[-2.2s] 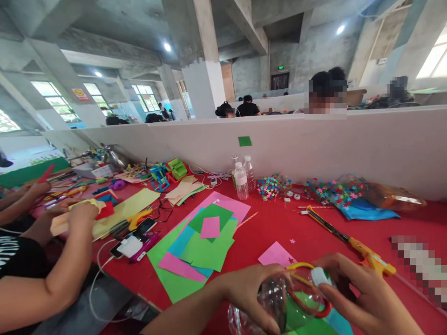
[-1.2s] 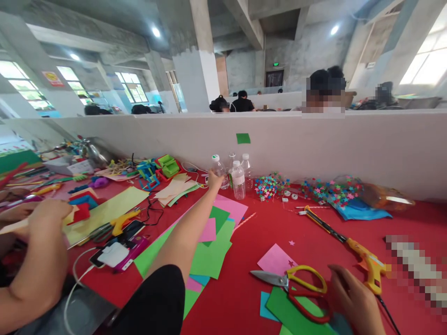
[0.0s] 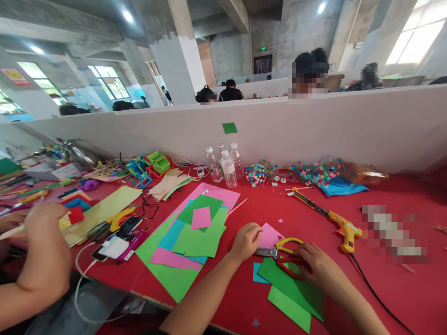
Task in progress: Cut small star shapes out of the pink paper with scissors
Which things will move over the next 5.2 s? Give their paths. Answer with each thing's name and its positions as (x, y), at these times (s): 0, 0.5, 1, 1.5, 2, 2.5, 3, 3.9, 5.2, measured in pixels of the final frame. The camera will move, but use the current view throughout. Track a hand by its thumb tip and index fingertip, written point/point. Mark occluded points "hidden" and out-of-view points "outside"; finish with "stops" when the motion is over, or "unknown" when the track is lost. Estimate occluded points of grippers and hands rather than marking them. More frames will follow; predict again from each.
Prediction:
scissors with red and yellow handles: (278, 255) (282, 252) (305, 231) (310, 232) (313, 230) (314, 226) (326, 225) stops
small pink paper with star cutout: (270, 238) (270, 238) (273, 240) (276, 239) (275, 243) (287, 247) (290, 233) (286, 232) (283, 225)
left hand: (262, 234)/(268, 234) (250, 222)/(252, 222) (266, 240)/(257, 228) (274, 250)/(267, 226) (266, 235)/(264, 223) (285, 234)/(280, 228) (280, 232)/(282, 231) (291, 245)/(288, 248) (284, 241)/(286, 246)
right hand: (302, 264)/(294, 258) (298, 261)/(288, 253) (314, 253)/(309, 241) (311, 255)/(307, 242) (306, 250)/(309, 244) (297, 234)/(303, 236) (304, 233)/(309, 237) (301, 235)/(306, 234) (298, 235)/(306, 235)

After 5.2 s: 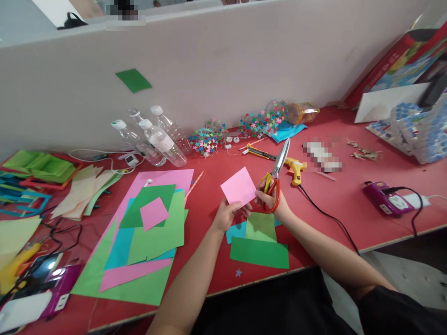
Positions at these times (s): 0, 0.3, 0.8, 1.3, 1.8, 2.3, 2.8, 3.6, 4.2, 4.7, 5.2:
scissors with red and yellow handles: (274, 177) (266, 180) (273, 134) (265, 141) (251, 151) (257, 200) (258, 201) (255, 201) stops
small pink paper with star cutout: (239, 188) (238, 193) (222, 171) (222, 171) (196, 162) (213, 185) (217, 185) stops
left hand: (243, 201)/(247, 204) (244, 201)/(248, 203) (223, 175)/(224, 163) (232, 178)/(235, 191) (211, 166)/(220, 178) (223, 184)/(229, 188) (225, 185)/(229, 195) (226, 187)/(232, 197) (227, 187)/(231, 197) (225, 187)/(229, 199) (224, 187)/(229, 194)
right hand: (255, 191)/(262, 187) (253, 195)/(259, 192) (248, 165)/(256, 157) (244, 165)/(250, 161) (240, 175)/(244, 174) (249, 209)/(263, 209) (250, 210)/(263, 211) (248, 206)/(260, 214) stops

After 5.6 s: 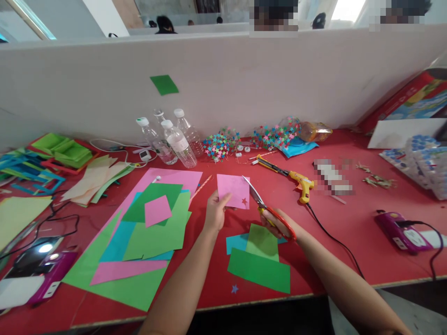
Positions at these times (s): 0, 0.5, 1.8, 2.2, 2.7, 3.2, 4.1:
left hand: (231, 192)/(231, 192) (232, 193)/(231, 191) (228, 193)/(226, 191) (228, 193)/(227, 190) (238, 196)/(240, 199) (242, 198)/(244, 203) (245, 199)/(246, 205)

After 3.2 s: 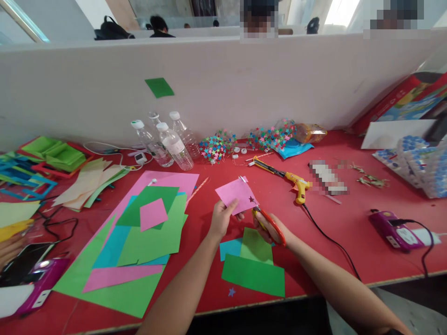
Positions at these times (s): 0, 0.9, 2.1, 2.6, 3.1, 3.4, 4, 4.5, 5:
scissors with red and yellow handles: (258, 208) (259, 210) (257, 210) (256, 215) (256, 216) (256, 216) (253, 219) stops
small pink paper with star cutout: (236, 195) (237, 196) (230, 193) (216, 184) stops
left hand: (239, 200)/(241, 205) (241, 201)/(243, 206) (239, 203)/(241, 202) (227, 193)/(224, 199) (222, 193)/(218, 202) (223, 194)/(223, 196) stops
right hand: (256, 212)/(255, 227) (253, 213)/(257, 227) (250, 216)/(260, 225) (248, 219)/(260, 229) (249, 221)/(261, 230) (249, 220)/(261, 230) (245, 224)/(258, 233) stops

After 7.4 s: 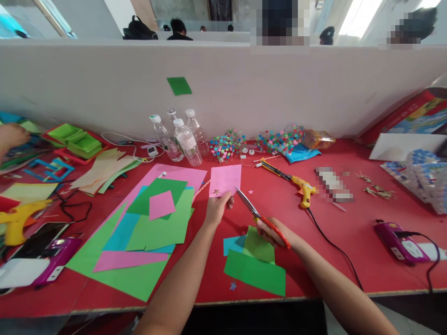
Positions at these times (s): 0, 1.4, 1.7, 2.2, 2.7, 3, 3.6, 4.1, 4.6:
small pink paper with star cutout: (226, 181) (224, 187) (224, 188) (224, 188) (223, 186) (227, 176) (229, 174) (233, 175) (235, 178)
left hand: (231, 191)/(232, 199) (239, 192)/(239, 202) (239, 192)/(240, 201) (239, 193)/(241, 203) (237, 192)/(239, 201) (227, 188)/(228, 196) (229, 187)/(230, 192) (229, 188)/(227, 196) (232, 189)/(230, 197)

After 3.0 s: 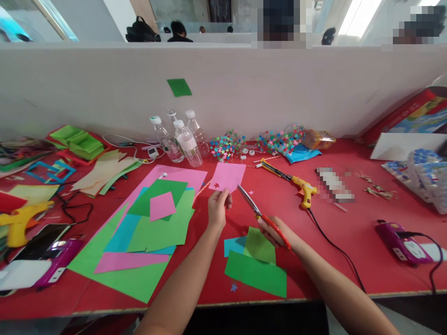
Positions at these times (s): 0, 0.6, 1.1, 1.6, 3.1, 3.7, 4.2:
small pink paper with star cutout: (228, 177) (230, 175) (233, 176) (236, 179) (237, 180) stops

